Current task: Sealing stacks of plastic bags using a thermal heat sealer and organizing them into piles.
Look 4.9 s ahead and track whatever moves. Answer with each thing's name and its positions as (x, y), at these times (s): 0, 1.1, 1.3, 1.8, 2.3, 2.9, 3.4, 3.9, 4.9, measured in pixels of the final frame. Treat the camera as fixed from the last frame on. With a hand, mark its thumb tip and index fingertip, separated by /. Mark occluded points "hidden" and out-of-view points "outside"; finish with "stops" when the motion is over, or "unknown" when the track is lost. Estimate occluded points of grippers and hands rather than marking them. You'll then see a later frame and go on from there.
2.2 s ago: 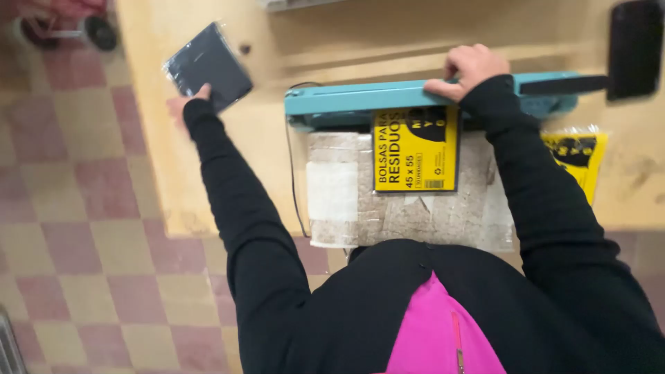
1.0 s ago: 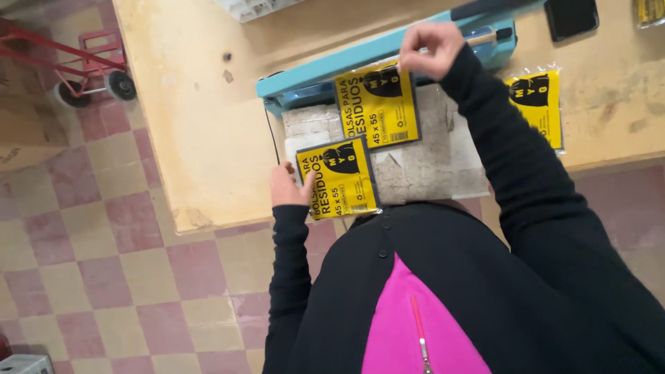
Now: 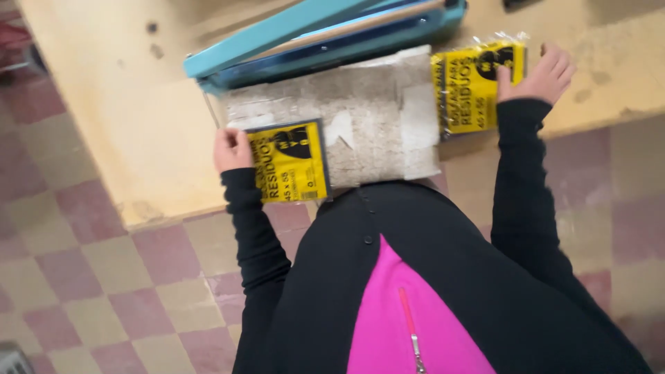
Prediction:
teal heat sealer arm: (322, 18) (322, 18) (322, 18) (339, 13) (336, 25) (337, 24) (340, 25) (352, 11) outside
yellow garbage bag packet: (480, 88) (501, 86) (501, 86) (501, 86) (501, 86) (501, 86) (501, 86) (501, 86) hidden
yellow garbage bag packet: (288, 162) (329, 99) (331, 90) (331, 87) (325, 87) (325, 81) (329, 86) (335, 88) (488, 97)
left hand: (241, 131)/(239, 135) (285, 69)/(276, 72) (289, 64)/(277, 73) (283, 61)/(276, 69) (299, 87)/(283, 86) (306, 103)/(287, 95) (315, 97)/(288, 89) (308, 95)/(297, 103) (364, 170)/(354, 136)
right hand: (502, 73)/(538, 49) (363, 38)/(363, 36) (363, 33)/(373, 28) (313, 1)/outside (324, 19)/(346, 3) (324, 18)/(345, 5) (324, 17)/(346, 8) (344, 17)/(349, 9) (506, 71)/(549, 43)

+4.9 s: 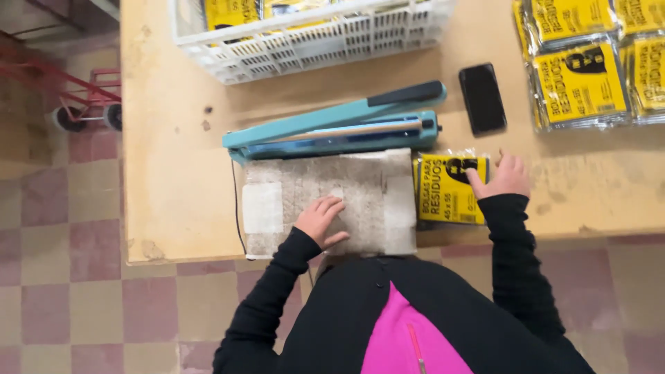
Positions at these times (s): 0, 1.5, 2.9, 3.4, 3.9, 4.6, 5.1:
yellow garbage bag packet: (453, 188) (482, 154) stops
white plastic crate: (312, 26) outside outside stops
stack of yellow bag packets: hidden outside outside outside (275, 1) (129, 35) (222, 145)
left hand: (345, 233)/(340, 202) (278, 75)/(268, 47) outside outside outside (89, 45)/(96, 32) (220, 162)/(222, 164)
right hand: (470, 171)/(501, 154) outside outside/(275, 7) outside outside (179, 6)/outside (226, 132)/(230, 123)

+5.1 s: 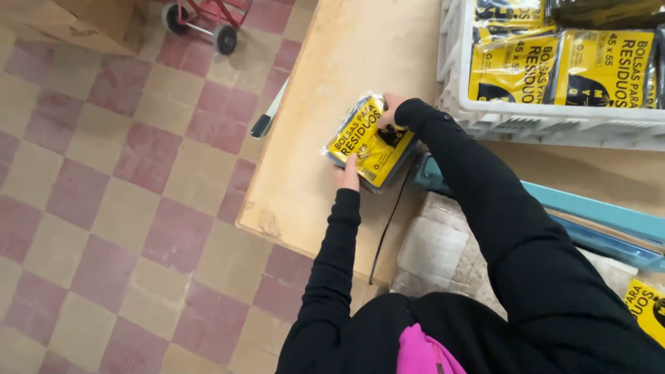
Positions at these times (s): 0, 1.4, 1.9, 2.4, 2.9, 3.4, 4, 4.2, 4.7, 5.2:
white plastic crate: (561, 57) (650, 43) (538, 68) stops
stack of yellow bag packets: (369, 142) (406, 134) (412, 125) stops
stack of yellow bag packets: hidden hidden outside outside outside outside (418, 54) (348, 116) (320, 167) (332, 160)
left hand: (349, 155)/(342, 153) (395, 146)/(364, 122) outside outside outside outside (356, 53)/(375, 33) (326, 159)/(334, 147) (356, 187)/(356, 181) (315, 186)/(301, 188)
right hand: (378, 129)/(380, 117) (483, 27)/(487, 23) outside outside outside outside unknown

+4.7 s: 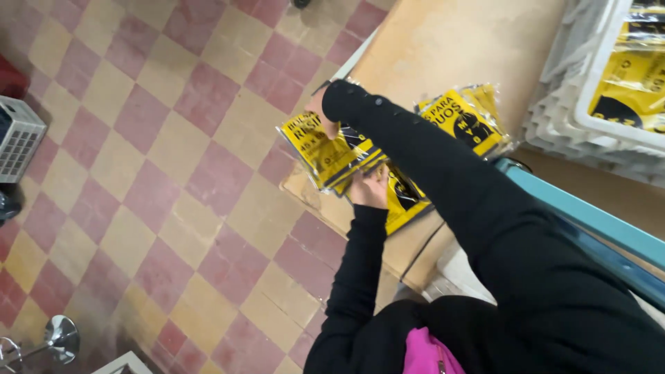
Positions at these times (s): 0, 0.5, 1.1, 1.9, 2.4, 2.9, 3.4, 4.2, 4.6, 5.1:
teal heat sealer arm: (608, 234) (608, 234) (608, 234) (608, 234) (608, 234) (608, 234) (608, 234) (608, 234) (608, 234) outside
stack of yellow bag packets: (335, 145) (350, 139) (362, 127) (414, 58) (425, 47) (434, 37) stops
yellow garbage bag packet: hidden hidden hidden (353, 146) (351, 143) (342, 136) (401, 171) (556, 281) (563, 264) (554, 257)
left hand: (370, 174)/(372, 167) (325, 164)/(311, 163) (322, 143)/(317, 144) (371, 99)/(355, 73) (349, 122)/(341, 114) (350, 94)/(347, 90) (378, 159)/(378, 151) (540, 212)/(534, 208) (533, 202)/(522, 200) (531, 203)/(524, 202)
right hand: (333, 145)/(312, 122) (358, 132)/(335, 115) (370, 110)/(368, 88) (422, 23)/(421, 24) (439, 33)/(435, 10) (396, 178)/(395, 165) (450, 236)/(457, 210) (616, 262)/(606, 262) (634, 251)/(633, 262) outside

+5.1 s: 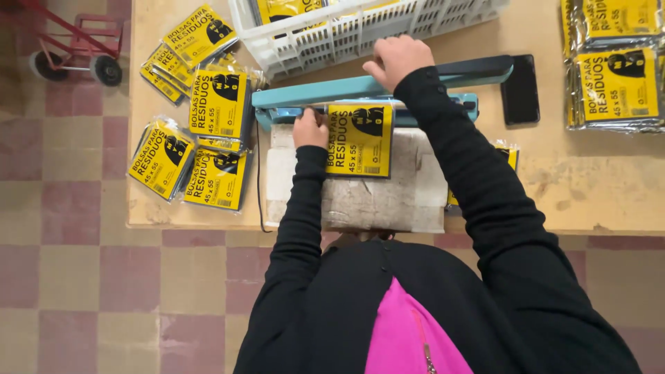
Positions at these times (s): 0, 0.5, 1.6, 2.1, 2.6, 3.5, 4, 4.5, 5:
teal heat sealer arm: (382, 83) (362, 94) (353, 94) (358, 91) (367, 87) (383, 72) stops
yellow garbage bag packet: (359, 139) (346, 135) (350, 136) (354, 134) (357, 133) (408, 172) (482, 169) (478, 158) (475, 165)
yellow garbage bag packet: (219, 103) (219, 103) (219, 103) (219, 103) (219, 103) (219, 103) (219, 103) (214, 99) (232, 98)
left hand: (324, 115)/(319, 117) (381, 170)/(383, 142) (374, 169)/(386, 139) (378, 167)/(389, 135) (367, 155)/(367, 128) (375, 143)/(378, 141) (394, 150)/(391, 150) (215, 108)/(199, 109) (195, 73)/(194, 76)
right hand: (367, 62)/(383, 59) (363, 70)/(379, 72) (363, 66)/(378, 68) (364, 62)/(380, 65) (371, 62)/(382, 67) (427, 164)/(433, 145) (504, 164)/(521, 151) (488, 162)/(516, 155) (436, 169)/(447, 164)

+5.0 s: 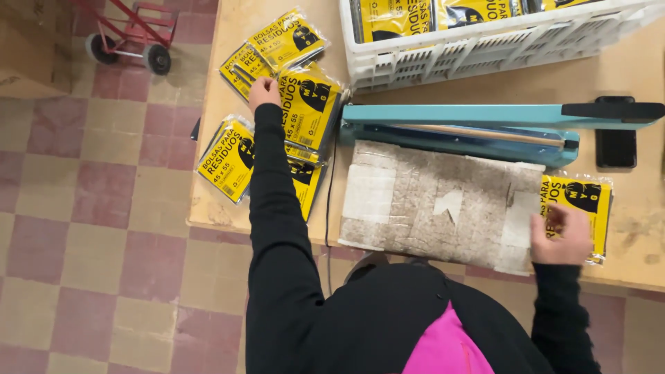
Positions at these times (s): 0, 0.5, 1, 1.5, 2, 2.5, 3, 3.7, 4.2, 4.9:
teal heat sealer arm: (501, 113) (501, 113) (501, 113) (501, 113) (460, 126) (455, 131) (455, 132) (458, 135) (473, 129) (470, 114)
yellow garbage bag packet: (306, 109) (405, 170) (429, 176) (439, 170) (431, 169) (438, 167) (437, 164) (441, 166) (438, 171) (515, 216)
left hand: (275, 81)/(273, 84) (351, 167)/(352, 165) (394, 143)/(385, 146) (396, 139)/(384, 140) (394, 141)/(386, 142) (447, 192)/(458, 175) (452, 207)/(470, 174) (442, 200)/(453, 168) (415, 154)/(400, 147) (463, 182)/(461, 183)
right hand: (533, 215)/(547, 212) (433, 185)/(447, 151) (468, 143)/(470, 144) (475, 140)/(482, 143) (442, 102)/(457, 108) (446, 104)/(457, 107) (443, 106)/(455, 108) (445, 108)/(458, 110) (469, 98)/(467, 102) (530, 211)/(544, 196)

